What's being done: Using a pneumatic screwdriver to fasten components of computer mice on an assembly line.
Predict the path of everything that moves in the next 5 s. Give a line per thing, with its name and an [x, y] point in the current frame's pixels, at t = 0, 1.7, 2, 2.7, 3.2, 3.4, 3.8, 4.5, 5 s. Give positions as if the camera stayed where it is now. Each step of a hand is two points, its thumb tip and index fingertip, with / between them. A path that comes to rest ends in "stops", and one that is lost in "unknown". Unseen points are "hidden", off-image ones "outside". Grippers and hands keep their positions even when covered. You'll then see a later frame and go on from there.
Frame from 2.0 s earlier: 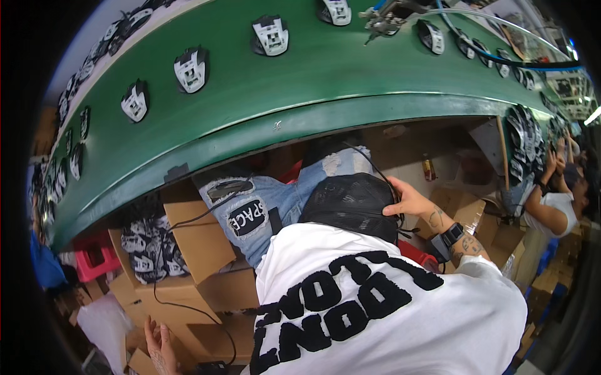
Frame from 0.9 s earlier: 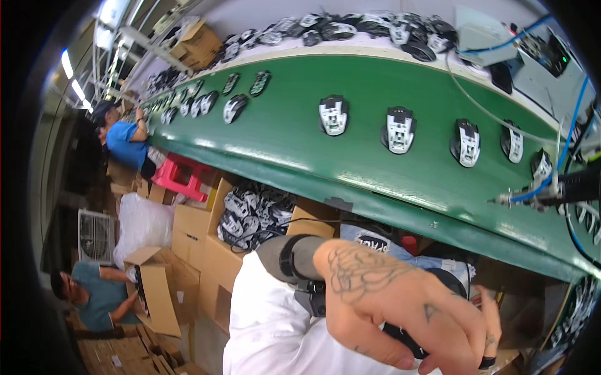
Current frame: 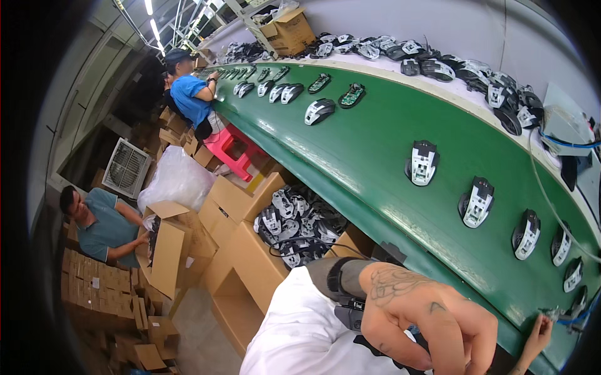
black and white mouse top shell: [319, 112] [319, 112] [319, 112] [319, 112] [319, 112] [319, 112] [332, 111] [373, 98] [452, 168]
black mouse base with circuit board: [351, 96] [351, 96] [351, 96] [351, 96] [351, 96] [351, 96] [351, 96] [372, 101] [449, 171]
assembled black and white mouse: [423, 163] [423, 163] [423, 163] [423, 163] [423, 163] [423, 163] [423, 163] [423, 163] [478, 186]
left hand: [434, 368]/outside [440, 173]/[444, 177] [438, 173]/[444, 177] [434, 227]/[429, 223] [388, 202]/[390, 194] [378, 166]/[374, 161] [340, 116]/[329, 101] [381, 101]/[375, 88] [455, 179]/[456, 157]
right hand: [541, 319]/[539, 321] [538, 313]/[538, 318] [536, 314]/[538, 317] [531, 320]/[545, 315] [539, 312]/[540, 315] [537, 314]/[539, 318] [537, 316]/[538, 320] [535, 326]/[534, 332] [546, 365]/[550, 364]

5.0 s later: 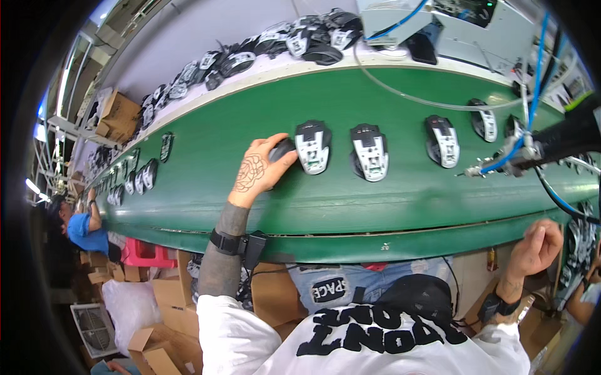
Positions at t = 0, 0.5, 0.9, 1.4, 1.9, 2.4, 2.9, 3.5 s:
black pneumatic screwdriver: [559, 141] [546, 125] [513, 87] [504, 85] [501, 87] [490, 84] [480, 86] [465, 96]
black and white mouse top shell: [281, 151] [316, 133] [324, 137] [332, 141] [337, 144] [342, 148] [342, 153] [302, 131]
black mouse base with circuit board: [282, 155] [319, 131] [327, 136] [336, 141] [341, 144] [343, 148] [343, 153] [303, 129]
assembled black and white mouse: [313, 147] [376, 132] stops
left hand: [294, 155]/[284, 135] [303, 109]/[313, 98] [312, 118]/[325, 101] [322, 126]/[337, 103] [327, 126]/[344, 104] [330, 126]/[346, 111] [329, 128]/[351, 112] [283, 112]/[295, 95]
right hand: [539, 230]/[543, 226] [567, 104]/[541, 55] [544, 40]/[531, 14] [523, 34]/[525, 18] [531, 38]/[523, 12] unknown

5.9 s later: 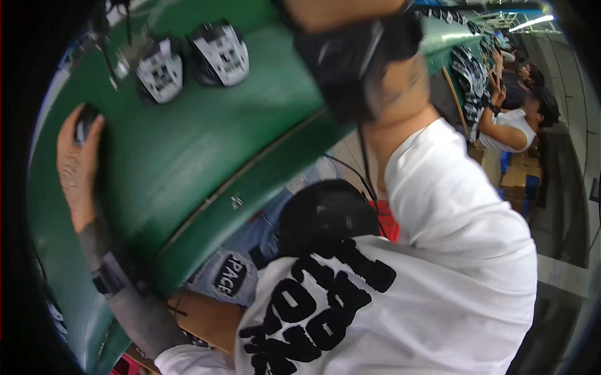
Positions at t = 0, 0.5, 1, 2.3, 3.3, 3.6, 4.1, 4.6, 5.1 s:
black and white mouse top shell: [85, 125] [89, 126] [93, 127] [122, 87] stops

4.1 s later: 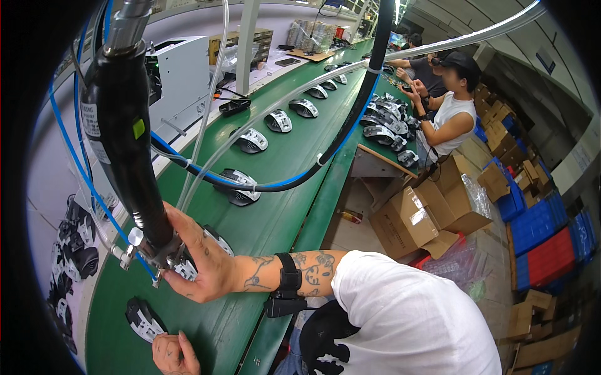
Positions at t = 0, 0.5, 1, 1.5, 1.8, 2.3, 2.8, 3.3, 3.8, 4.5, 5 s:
black pneumatic screwdriver: [128, 150] [127, 149] [132, 150] [215, 157] [213, 165] [207, 170] [206, 162] [210, 143] [211, 143] [210, 154] [214, 160]
right hand: [173, 270]/[171, 209] [172, 270]/[170, 209] [174, 269]/[175, 206] [202, 235]/[215, 180] [207, 222]/[220, 174] [205, 220]/[218, 173] [202, 228]/[213, 180] [200, 232]/[213, 176] [200, 224]/[213, 172] [199, 237]/[211, 177] [201, 234]/[215, 171]

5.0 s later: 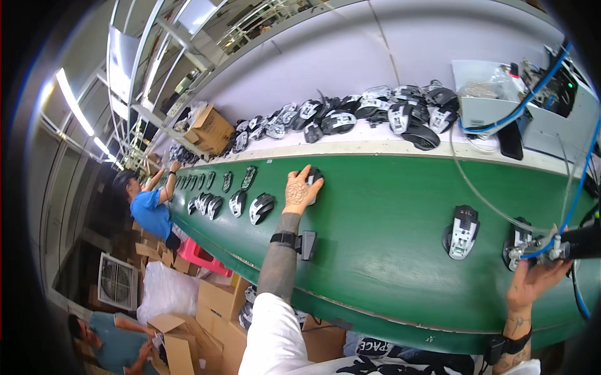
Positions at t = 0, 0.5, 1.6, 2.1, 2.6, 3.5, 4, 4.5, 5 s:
black pneumatic screwdriver: [580, 244] [573, 244] [565, 253] hidden hidden [593, 252] [562, 268] [553, 239] [552, 240]
black and white mouse top shell: [313, 179] [323, 191] [330, 193] [330, 193] [330, 193] [366, 189] [425, 236] [434, 246] [435, 250]
black mouse base with circuit board: [313, 187] [325, 196] hidden hidden hidden hidden [424, 245] [430, 254] [432, 257]
black and white mouse top shell: [261, 208] [261, 208] [253, 171] [253, 172] [262, 175] stops
black and white mouse top shell: [238, 203] [238, 203] hidden hidden [244, 218] [224, 204] stops
left hand: [322, 182]/[309, 165] [338, 191]/[329, 174] [260, 173]/[243, 168] [256, 176]/[243, 168] [249, 217]/[240, 210] [382, 200]/[372, 178] [421, 221]/[430, 203] [427, 232]/[442, 211] [431, 235]/[446, 212]
right hand: [530, 260]/[575, 250] [537, 258]/[572, 246] [551, 274]/[574, 264] unknown

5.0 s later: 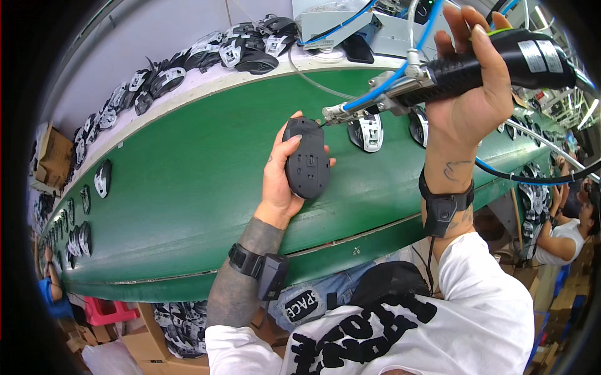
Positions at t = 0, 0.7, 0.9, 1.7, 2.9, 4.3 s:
black pneumatic screwdriver: [451, 75] [452, 79] [462, 82] [437, 100] [445, 111] [393, 15]
black and white mouse top shell: [305, 159] [310, 163] [311, 163] [274, 147] [282, 151] [434, 136]
black mouse base with circuit board: [307, 157] [312, 162] [314, 163] [276, 145] [284, 149] hidden
left hand: [294, 138]/[302, 114] [301, 140]/[311, 121] [308, 141]/[314, 119] [256, 129]/[261, 109] [268, 131]/[275, 114] [141, 131]/[132, 123]
right hand: [489, 38]/[495, 19] [503, 45]/[504, 25] [504, 49]/[509, 28] [494, 66]/[477, 13] [514, 87]/[503, 18] [370, 23]/outside

